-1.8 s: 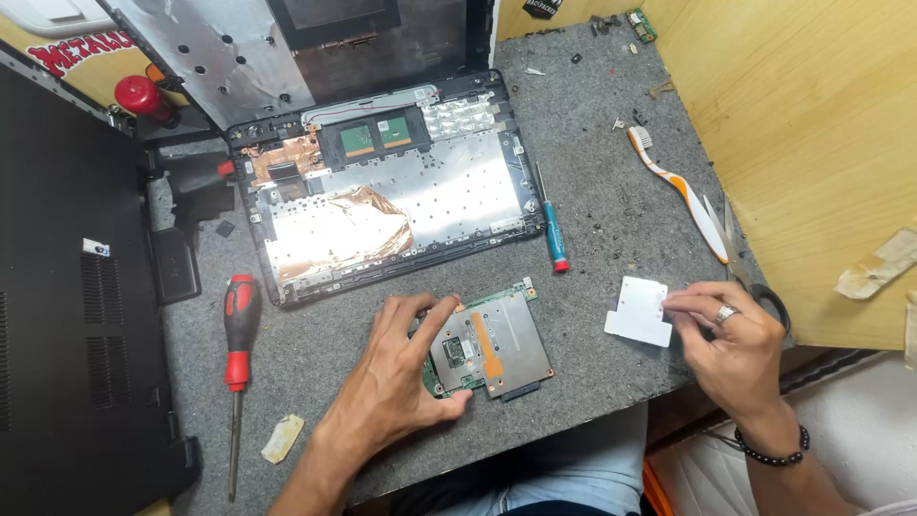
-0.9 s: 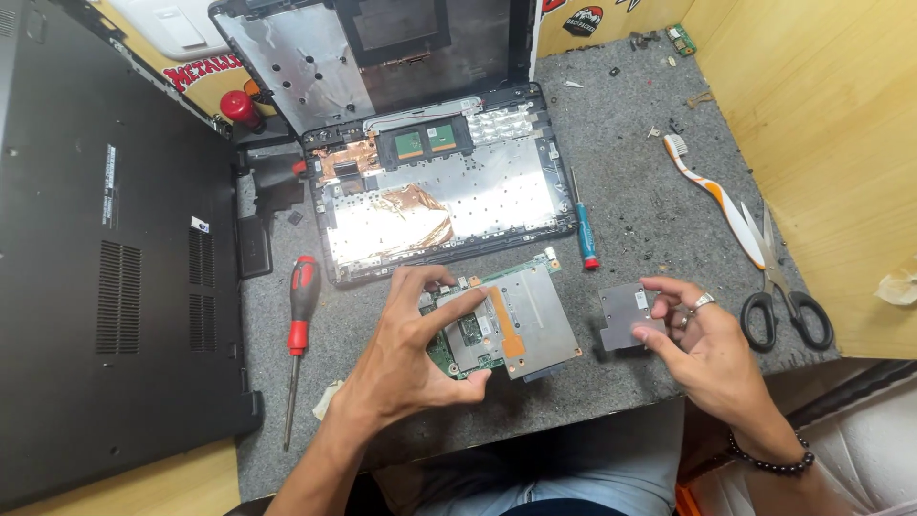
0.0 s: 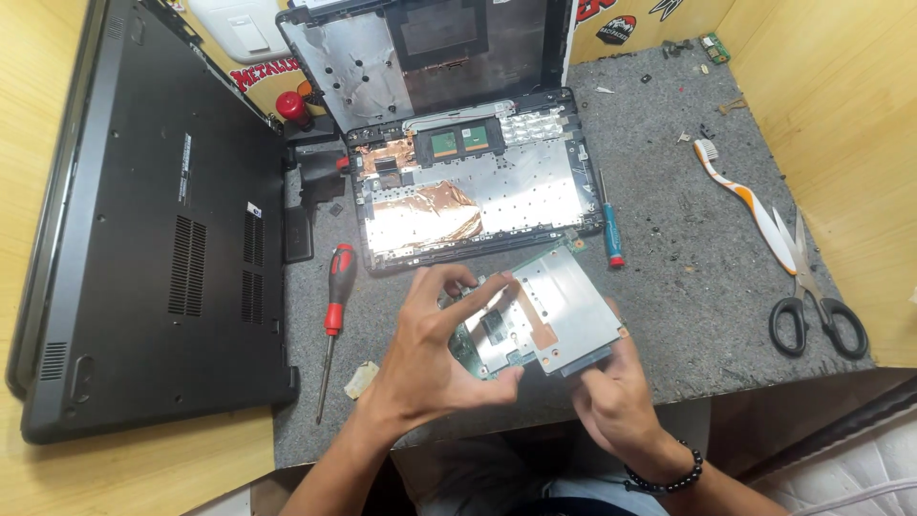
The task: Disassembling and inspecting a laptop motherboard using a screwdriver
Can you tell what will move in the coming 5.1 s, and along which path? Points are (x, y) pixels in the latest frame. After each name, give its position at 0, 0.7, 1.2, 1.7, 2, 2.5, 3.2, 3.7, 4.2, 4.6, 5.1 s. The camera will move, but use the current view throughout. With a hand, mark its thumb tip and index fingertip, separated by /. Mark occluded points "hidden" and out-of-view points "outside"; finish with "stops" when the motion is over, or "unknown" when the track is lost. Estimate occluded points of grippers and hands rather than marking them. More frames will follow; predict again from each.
green laptop motherboard: (542, 315) (514, 306) (524, 297) (513, 292) (493, 290) (535, 295) (548, 298) (552, 305) (549, 328) (549, 346) (536, 348)
small metal shield plate: hidden (552, 317) (533, 335) (541, 318) (537, 324) (551, 327) hidden hidden hidden hidden hidden
left hand: (515, 373)/(509, 279) (491, 344)/(513, 294) (500, 346)/(512, 285) (487, 334)/(509, 281) (471, 327)/(498, 276) (513, 345)/(520, 283) (527, 355)/(529, 284) (544, 368)/(523, 275) (514, 331)/(487, 266) (517, 326)/(525, 316) (513, 329)/(523, 325)
right hand: (568, 364)/(579, 304) (566, 330)/(568, 310) (543, 363)/(538, 312) (585, 311)/(539, 300) (573, 317)/(555, 302) (582, 304)/(568, 289) (554, 314)/(575, 262) (606, 323)/(570, 280) (580, 326)/(566, 304) (582, 338)/(569, 314) (569, 341)/(560, 314)

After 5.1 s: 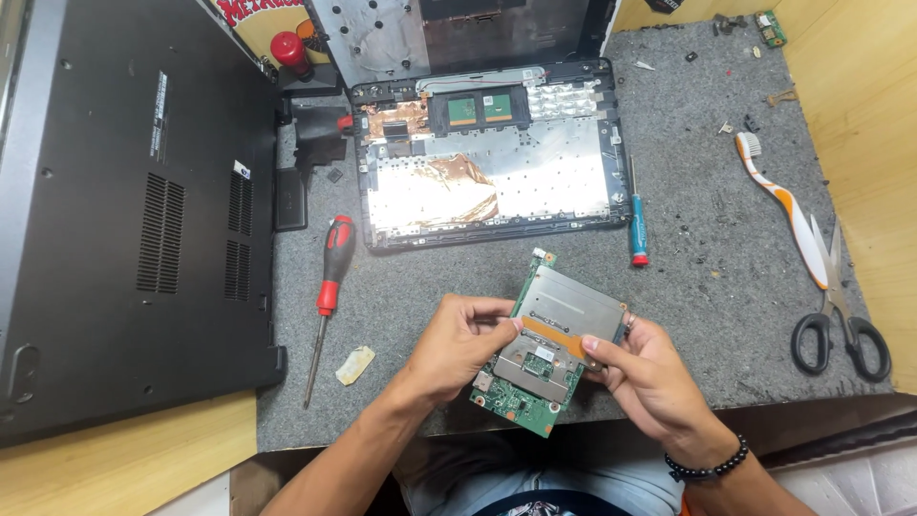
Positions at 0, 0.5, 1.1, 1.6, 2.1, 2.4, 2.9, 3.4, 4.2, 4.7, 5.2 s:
green laptop motherboard: (547, 344) (520, 328) (530, 319) (536, 316) (533, 315) (531, 317) (525, 335) (529, 332) (531, 319) stops
red and black screwdriver: (328, 290) (328, 290) (328, 290) (328, 290) (328, 290) (328, 290) (328, 290) (321, 300) (590, 267) (585, 274) (553, 289)
left hand: (525, 323)/(536, 319) (497, 312)/(506, 301) (503, 308)/(518, 304) (510, 309)/(523, 295) (509, 309)/(518, 302) (508, 311)/(522, 301) (511, 304)/(510, 277) (502, 301)/(503, 295) (502, 309)/(514, 302) stops
right hand: (584, 340)/(574, 309) (699, 276)/(695, 271) (599, 313)/(601, 311) (550, 319)/(549, 312) (542, 329)/(544, 325) (550, 337)/(540, 323) (476, 292)/(464, 295) (332, 276)/(321, 272) (633, 285)/(671, 214) (628, 301)/(658, 213) (585, 322)/(648, 279)

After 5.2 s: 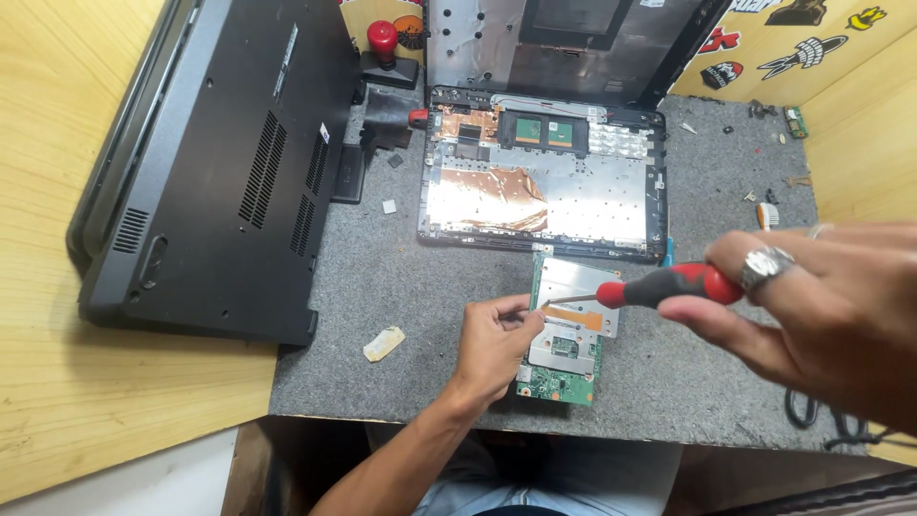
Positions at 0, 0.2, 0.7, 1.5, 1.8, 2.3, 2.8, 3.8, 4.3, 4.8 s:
green laptop motherboard: (570, 328) (571, 332) (569, 331) (564, 332) (566, 331) (568, 332) (571, 330) (566, 332) (550, 311) (581, 308)
red and black screwdriver: (630, 292) (625, 272) (625, 253) (607, 290) (616, 285) (633, 288) (624, 304) (676, 307) (686, 283) (696, 294)
left hand: (546, 315)/(557, 308) (547, 317)/(557, 321) (545, 317)/(556, 313) (544, 309)/(560, 297) (549, 310)/(561, 295) (547, 314)/(564, 297) (549, 319)/(550, 295) (542, 314)/(546, 306) (521, 292)/(526, 279) (561, 290)/(563, 273)
right hand: (668, 322)/(732, 293) (659, 272)/(668, 235) (644, 279)/(628, 241) (639, 331)/(650, 246) (685, 284)/(656, 243) (683, 299)/(688, 258) (636, 363)/(689, 275) (741, 311)/(750, 301) (724, 313)/(732, 296) (618, 298)/(609, 268)

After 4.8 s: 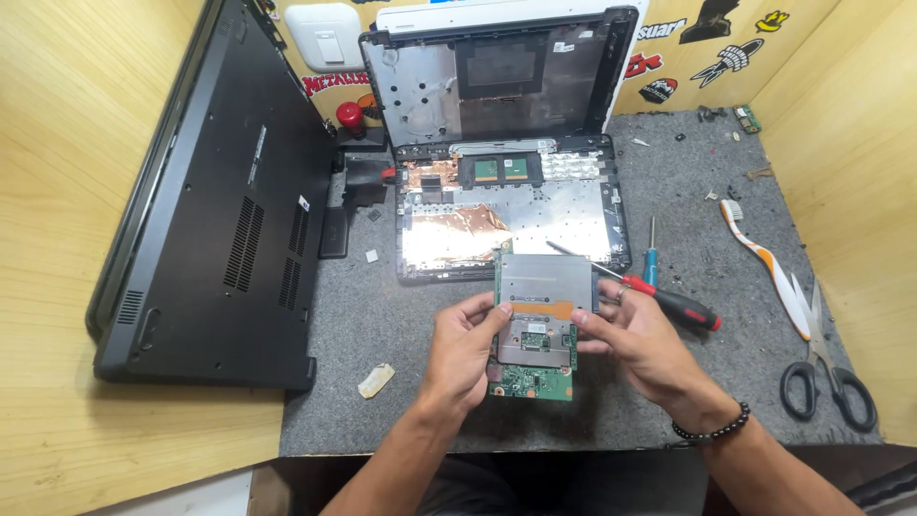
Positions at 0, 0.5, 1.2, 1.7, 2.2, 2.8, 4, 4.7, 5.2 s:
green laptop motherboard: (539, 324) (543, 330) (553, 337) (561, 405) (559, 360) (534, 321) (519, 332) (527, 372) (521, 366)
small metal shield plate: hidden hidden hidden hidden hidden (534, 318) (530, 342) (542, 373) (537, 357)
left hand: (515, 310)/(517, 294) (523, 327)/(518, 303) (513, 338)/(520, 324) (508, 370)/(518, 371) (509, 328)/(523, 327) (493, 323)/(517, 303) (486, 345)/(502, 315) (498, 352)/(518, 331) (519, 369)/(512, 327)
right hand: (569, 311)/(565, 284) (532, 320)/(550, 285) (549, 361)/(602, 312) (652, 422)/(581, 410) (585, 366)/(580, 360) (538, 362)/(548, 353) (524, 389)/(529, 328) (577, 404)/(535, 342) (575, 376)/(548, 322)

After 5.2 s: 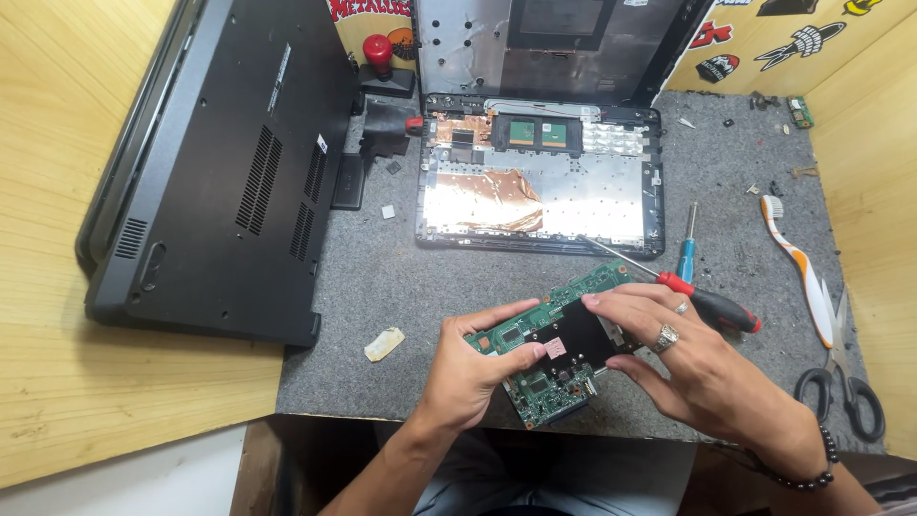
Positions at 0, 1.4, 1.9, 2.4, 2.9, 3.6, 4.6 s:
green laptop motherboard: (552, 347) (564, 285) (560, 287) (564, 290) (560, 280) (565, 307) (558, 309)
small metal shield plate: (572, 340) (563, 312) (547, 327) (548, 328) (543, 315) (560, 321) hidden
left hand: (549, 350)/(541, 304) (519, 313)/(519, 284) (543, 329)/(524, 285) (541, 326)/(522, 289) (538, 314)/(520, 281) (513, 391)/(515, 288) (539, 315)/(547, 298)
right hand: (610, 364)/(590, 305) (577, 333)/(590, 329) (563, 343)/(571, 305) (562, 335)/(571, 309) (558, 322)/(565, 298) (583, 349)/(591, 332) (562, 299)/(567, 275)

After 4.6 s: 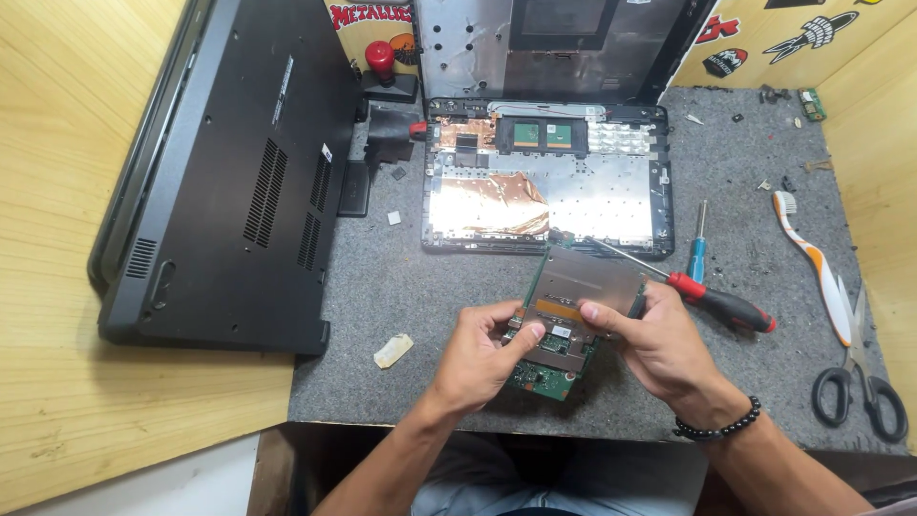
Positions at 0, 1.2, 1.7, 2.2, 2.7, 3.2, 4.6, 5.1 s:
green laptop motherboard: (570, 315) (597, 354) (707, 428) (696, 416) (688, 389) (683, 381) (676, 379) (675, 376)
small metal shield plate: hidden hidden (717, 426) (705, 402) (694, 374) (687, 368) (679, 369) (678, 365)
left hand: (551, 321)/(558, 304) (577, 375)/(588, 356) outside/(681, 441) (678, 506)/(671, 416) (668, 419)/(664, 387) (658, 412)/(653, 393) (643, 406)/(644, 393) (641, 402)/(643, 388)
right hand: (574, 305)/(578, 280) (580, 392)/(636, 311) (749, 441)/(775, 394) (725, 407)/(761, 367) (713, 374)/(731, 338) (710, 357)/(716, 331) (731, 345)/(702, 312) (714, 342)/(696, 310)

